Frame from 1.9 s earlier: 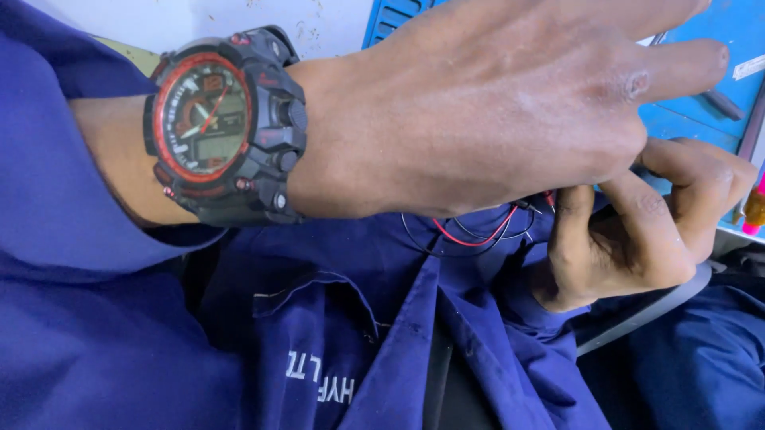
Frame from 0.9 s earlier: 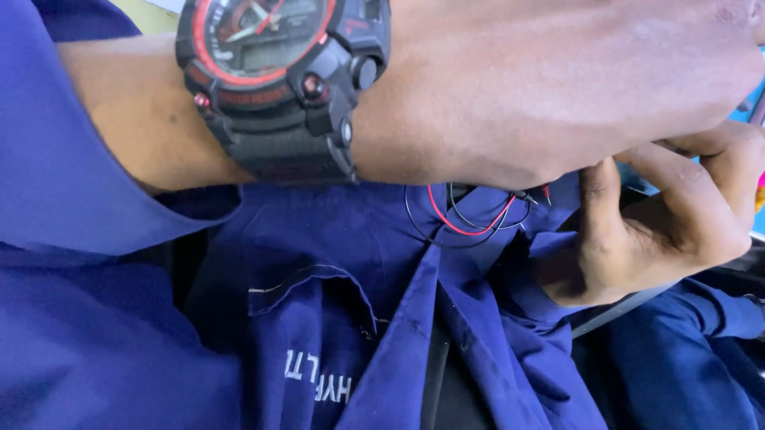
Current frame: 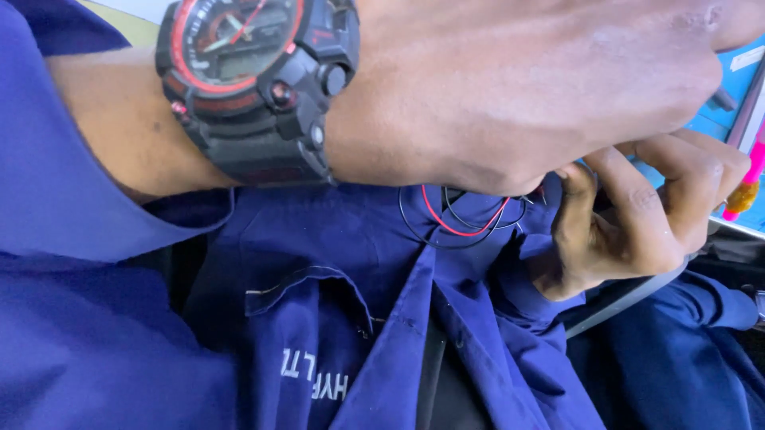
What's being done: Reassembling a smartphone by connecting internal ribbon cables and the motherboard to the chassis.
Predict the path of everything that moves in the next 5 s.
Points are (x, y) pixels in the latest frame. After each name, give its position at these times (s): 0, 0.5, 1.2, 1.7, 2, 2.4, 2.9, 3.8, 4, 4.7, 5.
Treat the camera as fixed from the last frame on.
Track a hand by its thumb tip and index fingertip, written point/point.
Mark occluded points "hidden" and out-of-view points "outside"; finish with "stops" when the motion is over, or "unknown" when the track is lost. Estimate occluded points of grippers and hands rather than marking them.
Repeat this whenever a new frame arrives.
left hand: (529, 141)/(537, 152) (543, 229)/outside outside outside outside outside outside outside outside outside (756, 81)/outside
right hand: (570, 163)/(581, 132) outside/(715, 142) (752, 109)/(721, 94) (713, 124)/(722, 92) (702, 138)/(714, 103) (751, 110)/(725, 92) (733, 92)/(722, 92) (724, 87)/(707, 90) (729, 93)/(708, 93) (709, 86)/(705, 91) (711, 94)/(705, 90)

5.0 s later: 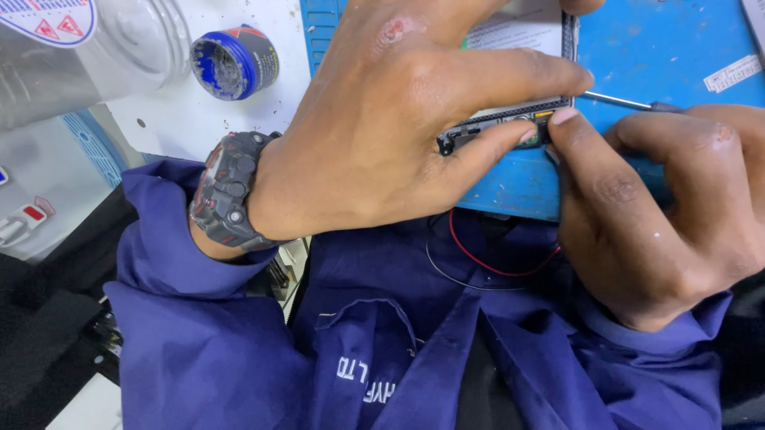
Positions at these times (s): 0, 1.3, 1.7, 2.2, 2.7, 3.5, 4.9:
left hand: (544, 105)/(571, 90) (576, 77)/(538, 117) (585, 97)/(553, 118) (534, 148)/(557, 131) (523, 144)/(558, 125) (534, 143)/(560, 126) (529, 146)/(571, 128)
right hand: (561, 114)/(560, 112) (606, 144)/(564, 118) (604, 161)/(562, 122) (615, 159)/(572, 120) (602, 170)/(572, 126) (614, 165)/(577, 126) (604, 180)/(575, 128)

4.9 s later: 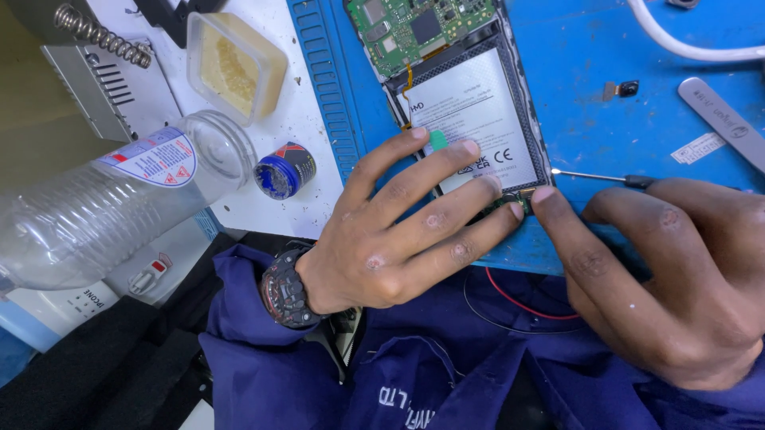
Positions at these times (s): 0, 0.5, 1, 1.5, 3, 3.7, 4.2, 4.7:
left hand: (494, 220)/(519, 209) (503, 219)/(520, 205) (511, 219)/(521, 208) (507, 216)/(517, 208) (483, 212)/(478, 199) (467, 216)/(468, 189) (468, 216)/(466, 191) (453, 224)/(470, 201)
right hand: (572, 243)/(541, 197) (570, 250)/(541, 200) (581, 245)/(544, 197) (588, 231)/(538, 196) (546, 188)/(572, 170) (518, 185)/(573, 149) (510, 187)/(560, 149) (518, 189)/(575, 148)

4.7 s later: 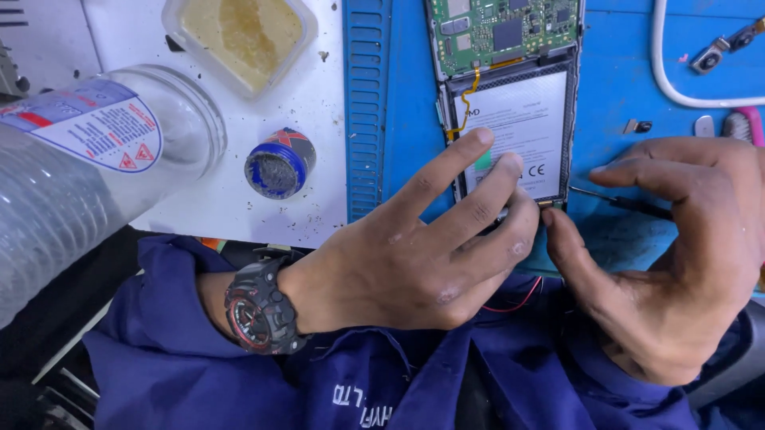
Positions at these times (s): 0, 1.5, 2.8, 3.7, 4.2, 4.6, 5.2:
opened smartphone with exposed battery and green motherboard: (508, 96) (517, 106) (506, 202) (497, 205) (491, 199) stops
small black precision screwdriver: (624, 202) (624, 202) (694, 211) (713, 216) (711, 211) (686, 219) (628, 204)
left hand: (522, 238)/(515, 214) (511, 257)/(631, 97) (497, 329)/(677, 251) (532, 340)/(614, 240) (550, 339)/(648, 291) (512, 268)/(564, 221) (504, 251)/(511, 147)
right hand: (548, 203)/(614, 171) (670, 273)/(705, 253) (747, 282)/(744, 262) outside/(763, 257) outside/(761, 256) (737, 286)/(737, 262) (659, 239)/(661, 232)

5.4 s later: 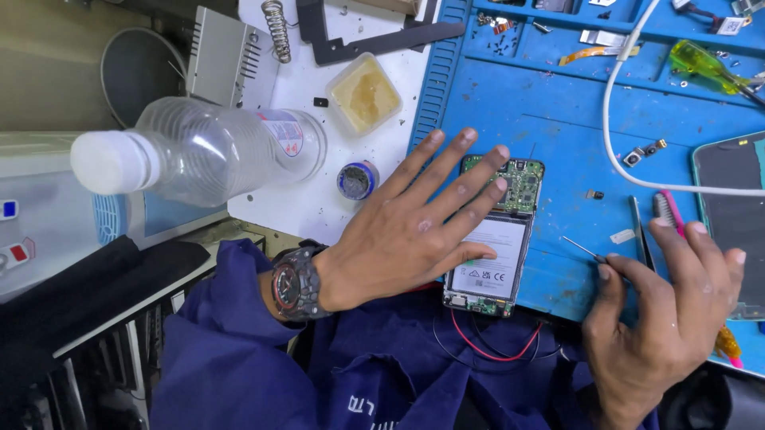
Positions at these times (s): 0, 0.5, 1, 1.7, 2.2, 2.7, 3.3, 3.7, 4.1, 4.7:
small black precision screwdriver: (600, 259) (579, 246) (587, 254) (588, 257) (584, 243) (584, 236) (586, 233) (586, 231) (586, 229) (591, 215)
left hand: (500, 254)/(504, 179) (514, 266)/(496, 199) (471, 179)/(464, 166) (481, 172)/(472, 170) (463, 176)/(449, 187) (462, 217)/(468, 201) (454, 209)/(476, 196) (461, 215)/(476, 198) (509, 175)/(527, 154) (543, 176)/(555, 153)
right hand: (607, 262)/(616, 264) (589, 248)/(591, 247) (586, 251)/(584, 257) (574, 260)/(583, 259) (573, 252)/(587, 255) (575, 253)/(588, 253) (574, 249)/(588, 249) (575, 252)/(591, 246) (580, 251)/(596, 246) (552, 305)/(559, 288)

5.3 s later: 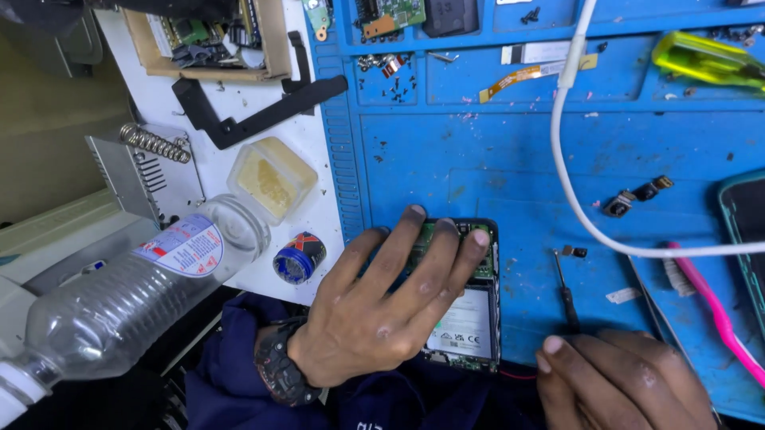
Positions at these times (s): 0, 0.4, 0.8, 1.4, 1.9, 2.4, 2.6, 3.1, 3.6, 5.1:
left hand: (471, 259)/(482, 233) (431, 295)/(453, 260) (408, 332)/(403, 277) (393, 317)/(390, 265) (399, 315)/(405, 266) (409, 317)/(419, 283) (401, 320)/(416, 288) (410, 308)/(420, 276) (391, 318)/(406, 296) (395, 335)/(426, 325)
right hand: (538, 358)/(547, 342) (553, 352)/(564, 348) (456, 336)/(469, 291) (429, 319)/(442, 264) (514, 318)/(489, 302) (525, 297)/(492, 287) (493, 347)/(479, 306) (591, 362)/(552, 342) (529, 391)/(506, 339) outside

